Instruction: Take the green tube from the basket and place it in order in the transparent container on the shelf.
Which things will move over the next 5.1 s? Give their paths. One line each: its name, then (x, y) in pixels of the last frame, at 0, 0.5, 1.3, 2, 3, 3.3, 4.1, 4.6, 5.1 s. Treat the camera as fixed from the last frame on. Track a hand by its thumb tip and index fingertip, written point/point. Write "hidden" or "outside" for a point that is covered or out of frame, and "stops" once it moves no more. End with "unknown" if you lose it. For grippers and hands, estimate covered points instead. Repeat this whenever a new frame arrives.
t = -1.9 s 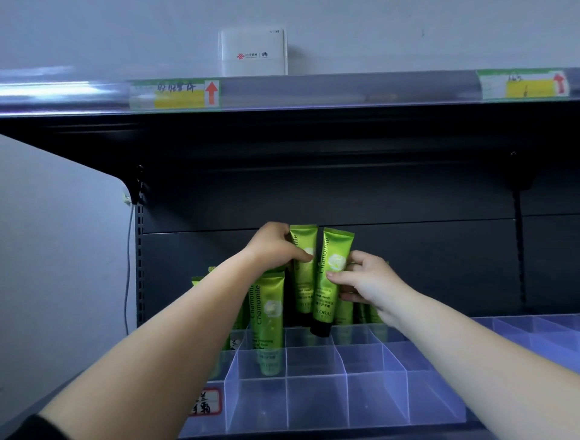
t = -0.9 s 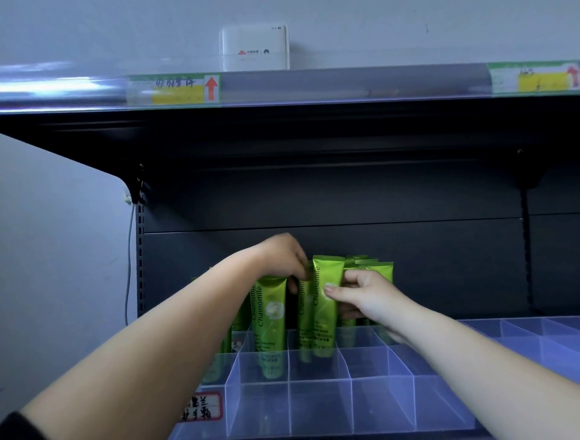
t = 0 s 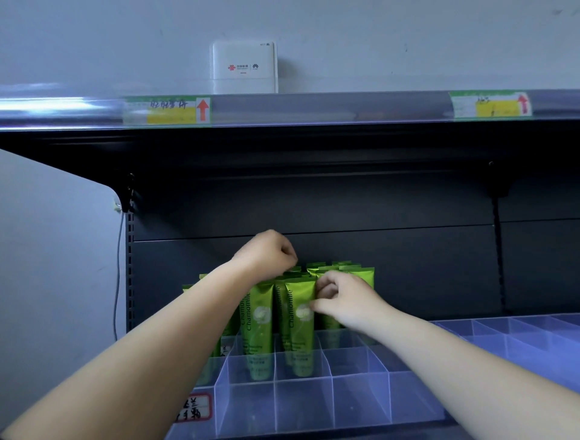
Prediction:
left hand: (292, 257)/(299, 264) (472, 275)/(467, 276) outside unknown
right hand: (301, 302)/(309, 292) (504, 291)/(509, 295) unknown

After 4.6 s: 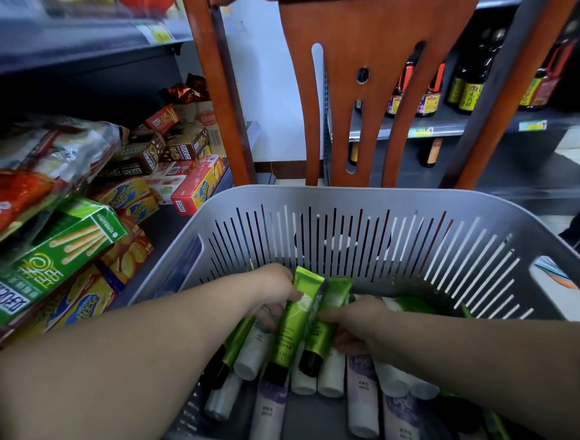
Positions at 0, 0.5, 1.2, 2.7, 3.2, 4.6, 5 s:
green tube with black cap: (294, 325) (274, 256) hidden hidden hidden hidden hidden
green tube with black cap: (324, 327) (310, 266) hidden hidden hidden hidden hidden
left hand: (302, 298)/(295, 295) (276, 226)/(273, 225) unknown
right hand: (315, 317)/(325, 320) (301, 268)/(308, 260) unknown

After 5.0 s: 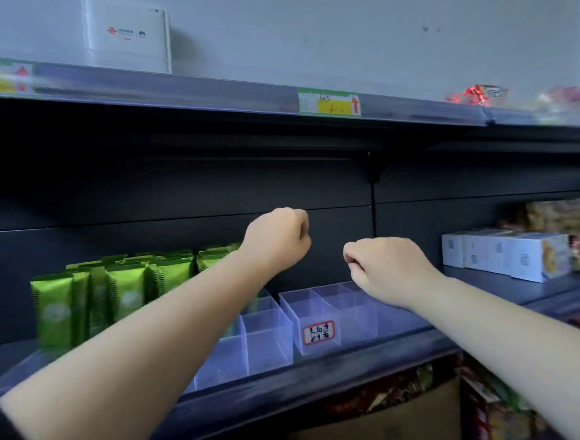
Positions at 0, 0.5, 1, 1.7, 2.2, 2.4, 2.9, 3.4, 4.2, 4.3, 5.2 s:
left hand: (305, 229)/(305, 231) (557, 337)/(548, 333) outside outside unknown
right hand: (350, 253)/(350, 261) outside outside outside unknown

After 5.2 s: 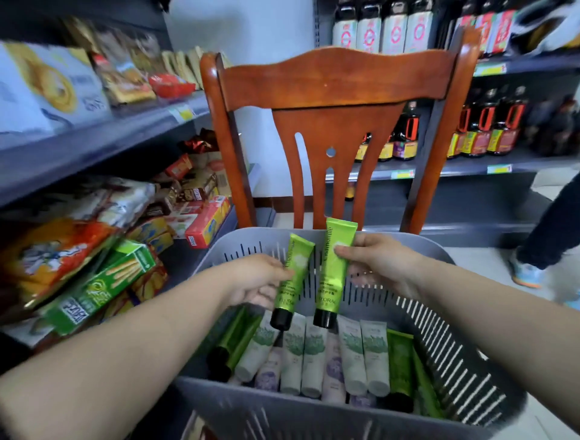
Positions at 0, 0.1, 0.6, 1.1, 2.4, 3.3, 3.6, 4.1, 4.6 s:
green tube with black cap: (292, 281) (272, 267) hidden hidden hidden hidden hidden hidden hidden
green tube with black cap: (333, 272) (319, 261) hidden hidden hidden hidden hidden hidden hidden
left hand: (295, 275)/(293, 279) (275, 262)/(271, 265) unknown
right hand: (331, 248)/(330, 251) (316, 234)/(320, 245) outside unknown

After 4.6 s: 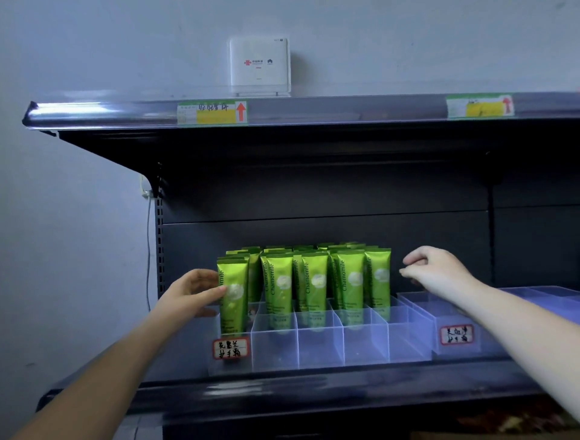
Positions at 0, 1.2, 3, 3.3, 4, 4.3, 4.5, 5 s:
green tube with black cap: hidden hidden outside outside outside outside outside (516, 274)
left hand: (227, 289)/(224, 280) outside outside outside outside outside outside (522, 262)/(539, 275)

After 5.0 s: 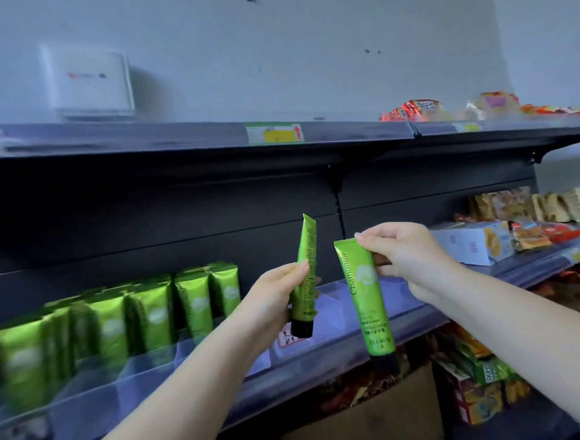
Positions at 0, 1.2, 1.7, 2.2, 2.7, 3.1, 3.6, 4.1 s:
green tube with black cap: (305, 275) (65, 311) (77, 347) (79, 365) (79, 364) (71, 365) (69, 364) (70, 380)
green tube with black cap: (367, 304) (125, 303) (131, 334) (133, 347) (134, 349) (132, 349) (136, 348) (139, 349)
left hand: (309, 264)/(321, 272) (108, 285)/(98, 268) (117, 321)/(90, 315) (116, 339)/(85, 329) (109, 331)/(87, 318) (70, 304)/(91, 301) (66, 311)/(89, 298) (121, 256)/(128, 255)
right hand: (353, 237)/(354, 242) (145, 240)/(144, 244) (146, 272)/(145, 277) (148, 284)/(145, 289) (151, 286)/(149, 293) (152, 286)/(146, 295) (152, 285)/(152, 292) (218, 252)/(216, 257)

